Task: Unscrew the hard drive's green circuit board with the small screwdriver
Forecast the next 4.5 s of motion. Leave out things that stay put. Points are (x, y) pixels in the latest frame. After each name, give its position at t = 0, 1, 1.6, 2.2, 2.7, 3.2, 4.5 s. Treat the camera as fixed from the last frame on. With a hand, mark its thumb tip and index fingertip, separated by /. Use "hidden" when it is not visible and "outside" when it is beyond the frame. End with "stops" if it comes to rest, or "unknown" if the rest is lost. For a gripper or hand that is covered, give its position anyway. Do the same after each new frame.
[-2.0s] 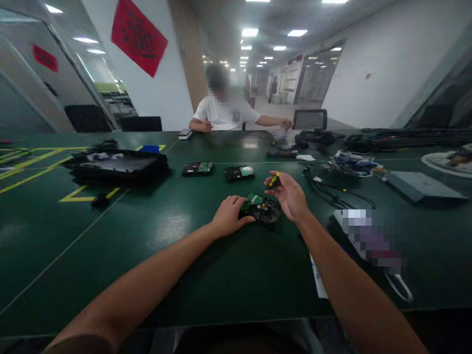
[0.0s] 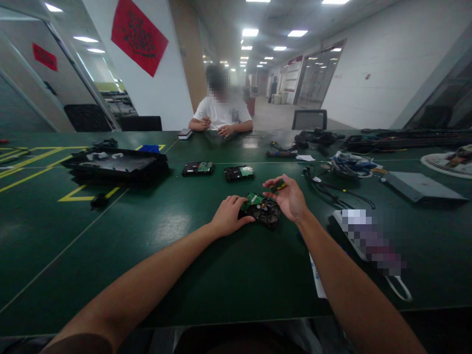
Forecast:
black and yellow screwdriver: (274, 189) (276, 188) (283, 186) (293, 182) (298, 182) (303, 183) (281, 181)
hard drive with green circuit board: (261, 209) (261, 210) (262, 210) (263, 210) (263, 209) (251, 220) (250, 206)
left hand: (254, 218)/(249, 200) (254, 218)/(249, 200) (254, 218)/(249, 200) (257, 223)/(251, 197) (253, 225)/(256, 187) (235, 235)/(244, 196) (259, 228)/(255, 220)
right hand: (285, 173)/(277, 181) (281, 173)/(272, 181) (299, 167)/(281, 180) (291, 172)/(294, 172) unknown

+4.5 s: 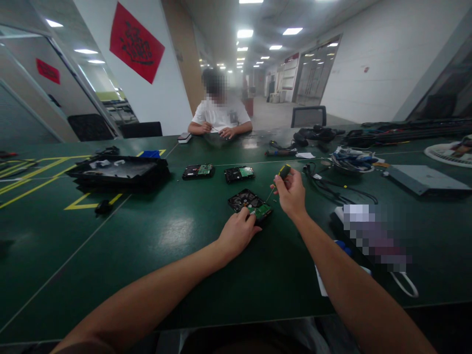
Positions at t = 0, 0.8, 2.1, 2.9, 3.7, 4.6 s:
black and yellow screwdriver: (280, 180) (233, 175) (238, 182) stops
left hand: (260, 228)/(255, 221) (239, 165)/(236, 162) (242, 172)/(242, 171) (243, 173)/(243, 172) (245, 176)/(246, 173) (243, 177)/(248, 169)
right hand: (277, 176)/(283, 169) (257, 194)/(262, 192) (254, 204)/(262, 201) stops

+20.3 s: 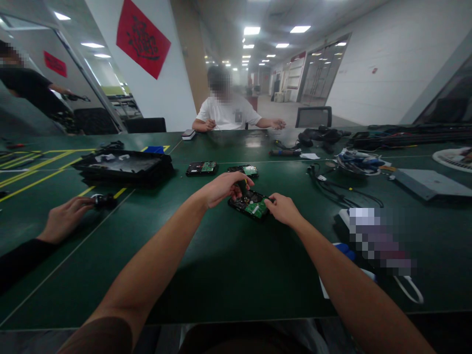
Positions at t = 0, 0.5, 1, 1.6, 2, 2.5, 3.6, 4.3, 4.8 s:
left hand: (247, 179)/(253, 186) (250, 177)/(253, 179) (254, 175)/(252, 181) (249, 175)/(251, 180) stops

